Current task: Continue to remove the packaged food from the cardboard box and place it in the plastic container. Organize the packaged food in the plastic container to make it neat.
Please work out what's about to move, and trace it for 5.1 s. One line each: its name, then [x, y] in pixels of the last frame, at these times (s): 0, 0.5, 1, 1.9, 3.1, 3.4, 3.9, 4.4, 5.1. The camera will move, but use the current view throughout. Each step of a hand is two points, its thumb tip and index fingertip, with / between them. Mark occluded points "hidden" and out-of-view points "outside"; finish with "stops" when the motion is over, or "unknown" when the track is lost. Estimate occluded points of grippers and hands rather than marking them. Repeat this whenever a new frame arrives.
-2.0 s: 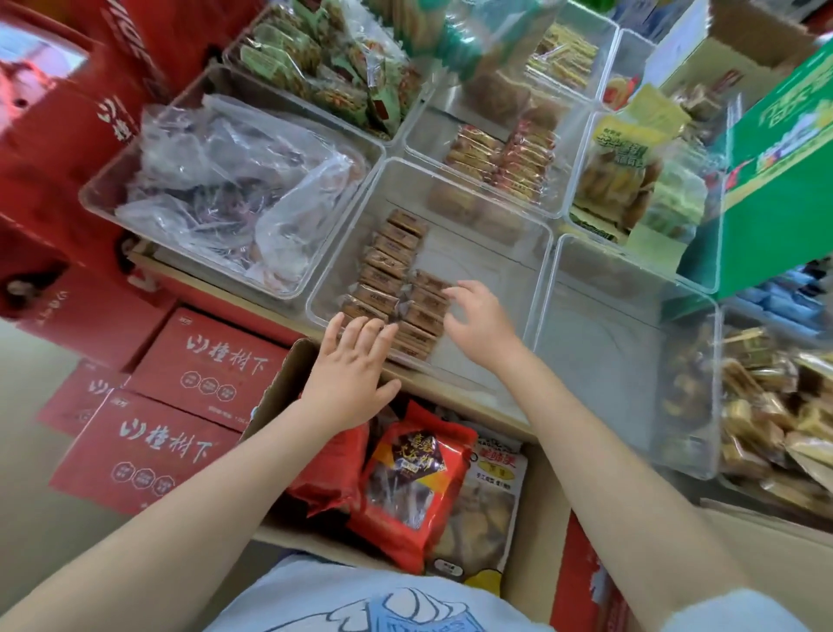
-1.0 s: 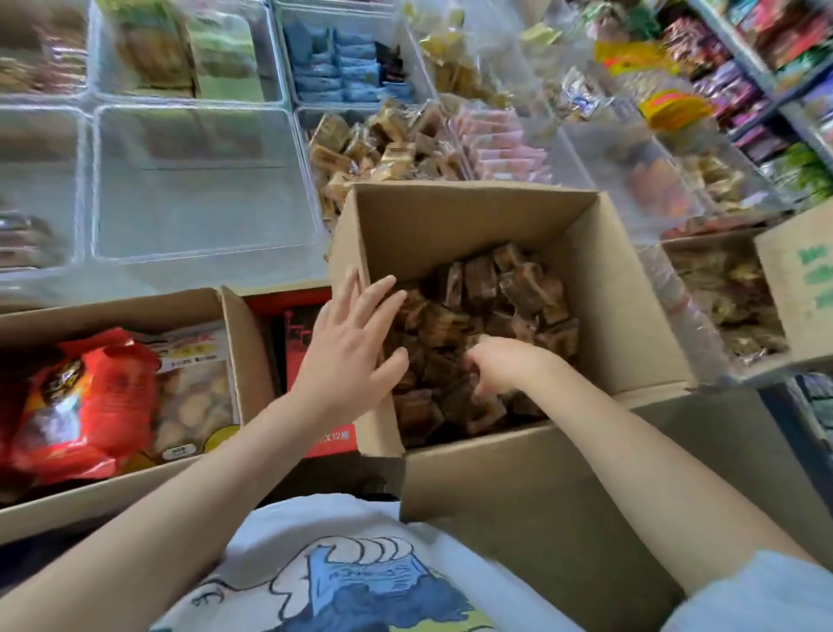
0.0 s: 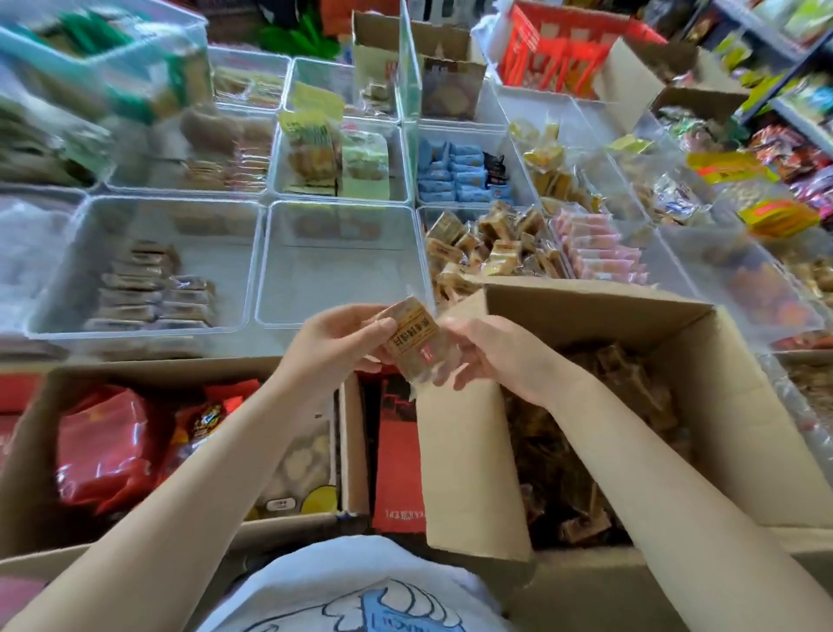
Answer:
brown wrapped snack packet: [416, 339] [219, 266] [205, 257] [193, 269] stops
yellow snack packet with green label: hidden hidden hidden hidden hidden hidden [537, 327] [342, 316] [301, 335]
cardboard box flap: [469, 437] [469, 437] [469, 437] [469, 437] [487, 424] [490, 423] [485, 433] [413, 330] [413, 330]
left hand: [392, 323]/[399, 314] [150, 303]/[142, 298] [140, 325]/[134, 312] [132, 315]/[138, 343] [509, 396]/[500, 331] [514, 394]/[503, 328] [517, 348]/[498, 317] [327, 308]/[320, 278] [219, 369]/[220, 313]
right hand: [446, 320]/[423, 351] [227, 271]/[237, 263] [211, 259]/[216, 248] [196, 286]/[204, 287] [543, 407]/[530, 393] [542, 408]/[528, 386] [562, 326]/[540, 303] [351, 318]/[353, 298] [295, 327]/[294, 328]

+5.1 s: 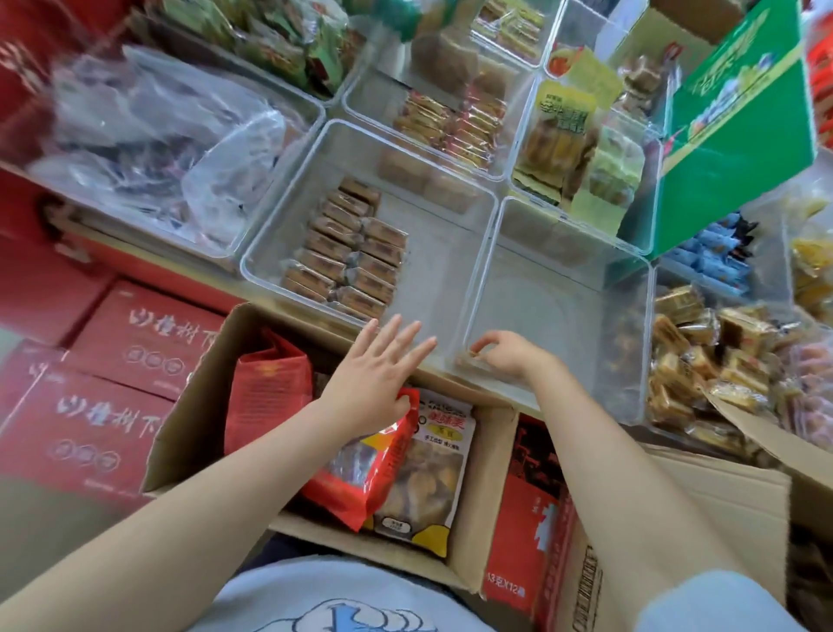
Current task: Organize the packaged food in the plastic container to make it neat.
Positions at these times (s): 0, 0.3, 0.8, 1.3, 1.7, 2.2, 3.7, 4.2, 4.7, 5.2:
brown wrapped snack packet: hidden hidden hidden hidden hidden [798, 553] [397, 326] [390, 342] stops
cardboard box flap: [716, 521] [716, 521] [716, 521] outside outside outside [724, 520] [724, 520] outside outside
left hand: [410, 390]/[433, 329] [407, 389]/[433, 329] [458, 383]/[455, 339] outside/[784, 532] [789, 629]/[782, 531] [787, 622]/[776, 526] [339, 384]/[344, 328] [348, 386]/[351, 328] [668, 534]/[681, 478] [805, 605]/[763, 500]
right hand: [479, 356]/[473, 351] [469, 363]/[464, 359] [547, 360]/[541, 362] [831, 566]/[824, 572] [720, 540]/[703, 502] [782, 539]/[775, 537] [414, 330]/[415, 326] [398, 308]/[406, 311] outside/[814, 519] [733, 535]/[731, 512]

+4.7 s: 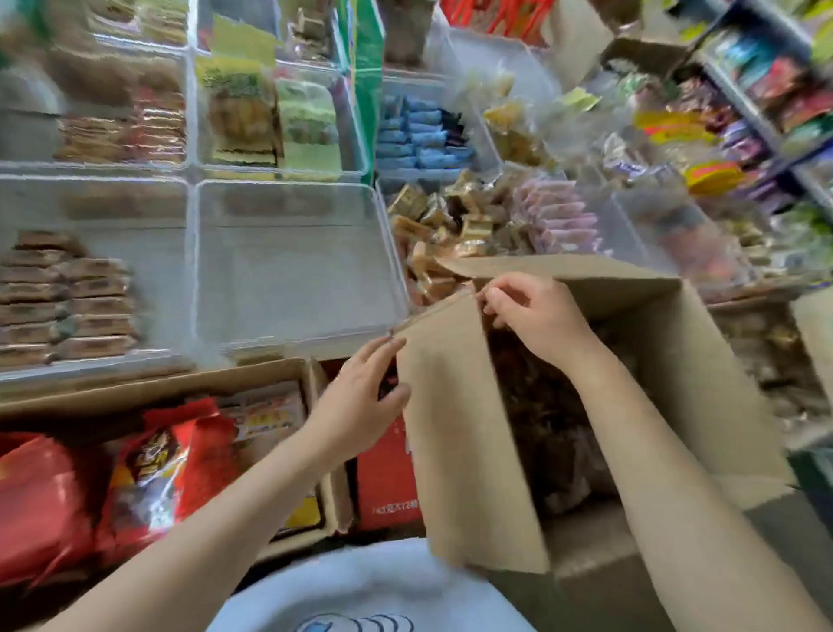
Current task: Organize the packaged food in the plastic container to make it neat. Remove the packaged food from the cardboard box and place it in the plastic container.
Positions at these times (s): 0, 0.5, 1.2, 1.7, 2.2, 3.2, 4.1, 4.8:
brown wrapped snack packet: hidden hidden [524, 346] [378, 298] [76, 293] [121, 344] [148, 339] [148, 339]
cardboard box flap: [471, 437] [516, 416] [510, 415] [367, 394] [367, 394] [367, 394] [367, 394] [509, 442]
left hand: [407, 379]/[403, 330] [504, 366]/[465, 310] [503, 364]/[464, 308] [366, 303]/[352, 278] [65, 397]/[34, 355] [66, 425]/[30, 358] [121, 369]/[131, 358] [510, 410]/[494, 346]
right hand: [490, 292]/[480, 302] [515, 350]/[513, 335] [526, 326]/[517, 310] [398, 297]/[398, 281] [118, 307]/[117, 272] [137, 315]/[134, 315] [181, 273]/[176, 275] [520, 354]/[513, 348]

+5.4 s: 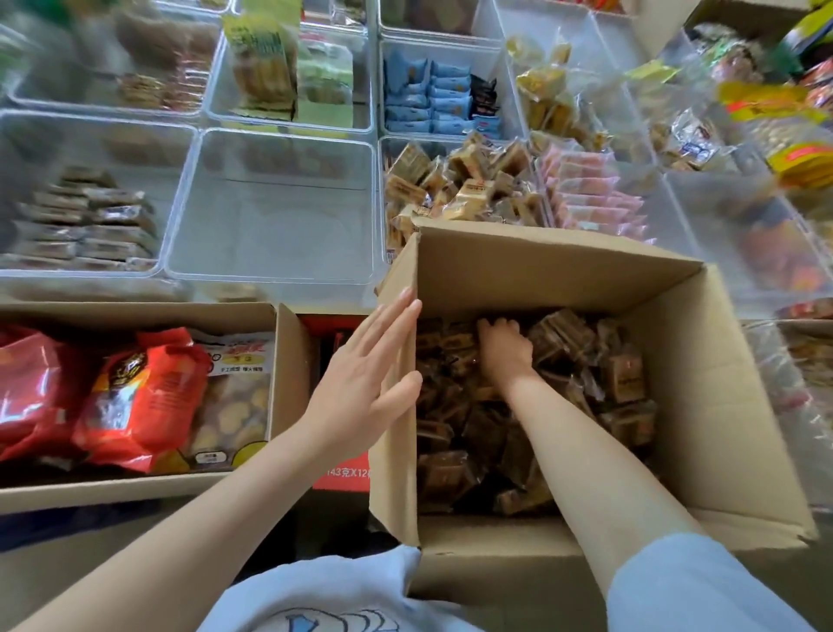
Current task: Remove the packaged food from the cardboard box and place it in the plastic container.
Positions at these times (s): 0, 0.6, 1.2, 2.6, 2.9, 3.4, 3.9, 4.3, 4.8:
brown wrapped snack packet: hidden [355, 280] [54, 260] [147, 249] stops
cardboard box flap: [396, 391] [359, 356] [359, 356] [359, 356] [359, 356] [403, 398] [398, 398] stops
left hand: [420, 365]/[421, 297] [310, 265]/[326, 256] outside/[21, 243] [22, 263]/[40, 271] [269, 311]/[285, 300] [430, 341]/[440, 278] [424, 340]/[435, 279] [426, 341]/[439, 279] [429, 328]/[437, 270]
right hand: [491, 347]/[485, 325] [353, 262]/[359, 231] [41, 275]/[20, 233] [112, 214]/[125, 224] [375, 210]/[382, 233] [473, 333]/[468, 326] [458, 351]/[459, 318] [462, 355]/[466, 323] [489, 287]/[458, 291]

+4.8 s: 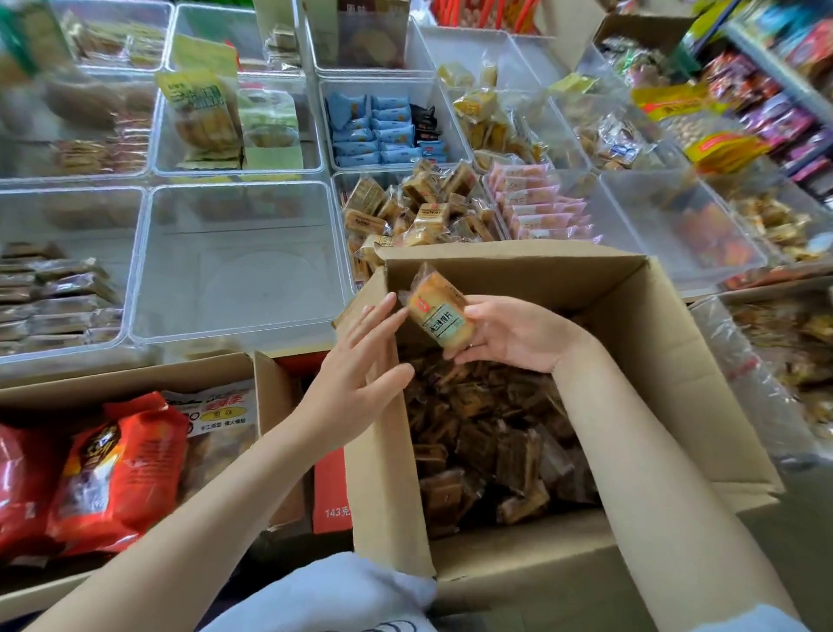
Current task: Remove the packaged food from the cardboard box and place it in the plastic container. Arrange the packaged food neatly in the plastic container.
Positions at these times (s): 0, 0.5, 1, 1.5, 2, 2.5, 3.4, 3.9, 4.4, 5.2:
yellow snack packet with green label: [440, 310] [219, 317] [198, 305] [200, 328] [209, 324] stops
brown wrapped snack packet: hidden hidden hidden hidden hidden hidden hidden [435, 304] [188, 306] [89, 297]
cardboard box flap: [384, 430] [359, 398] [359, 398] [359, 398] [359, 398] [395, 423] [396, 425] [370, 426] [305, 417] [305, 417]
left hand: [411, 359]/[410, 302] [193, 293]/[191, 272] [148, 385]/[147, 326] [150, 371]/[153, 325] [232, 346]/[234, 308] [405, 361]/[381, 286] [405, 356]/[381, 288] [387, 319]/[378, 265] [154, 295]/[158, 278] [2, 364]/[21, 341]
right hand: [460, 310]/[431, 317] [230, 302]/[231, 309] [210, 311]/[210, 298] [194, 326]/[209, 322] [277, 268]/[265, 266] [448, 328]/[443, 329] [397, 377]/[409, 351] [455, 296]/[415, 314] [197, 298]/[199, 288] [107, 281]/[104, 282]

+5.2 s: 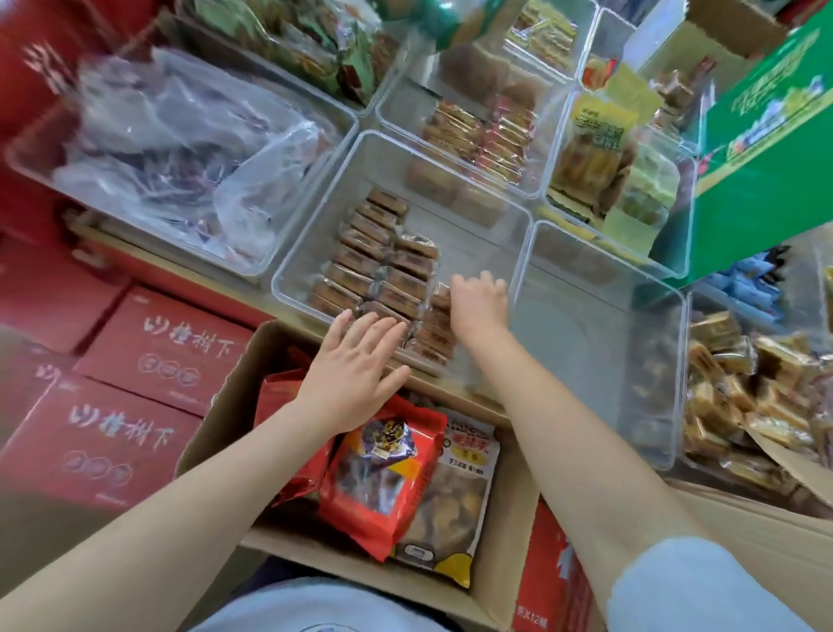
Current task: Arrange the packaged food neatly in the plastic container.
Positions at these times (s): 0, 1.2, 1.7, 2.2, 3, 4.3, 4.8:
brown wrapped snack packet: [444, 298] [459, 309] stops
yellow snack packet with green label: hidden hidden hidden hidden outside [510, 352] [603, 393]
cardboard box flap: [761, 547] outside outside outside outside stops
left hand: [407, 364]/[398, 324] outside outside outside [816, 558]/[802, 498] [499, 377]/[470, 344] [716, 511]/[719, 459]
right hand: [472, 297]/[460, 289] outside [691, 561]/[688, 531] [668, 561]/[671, 528] outside/[812, 527] [509, 354]/[513, 348] outside

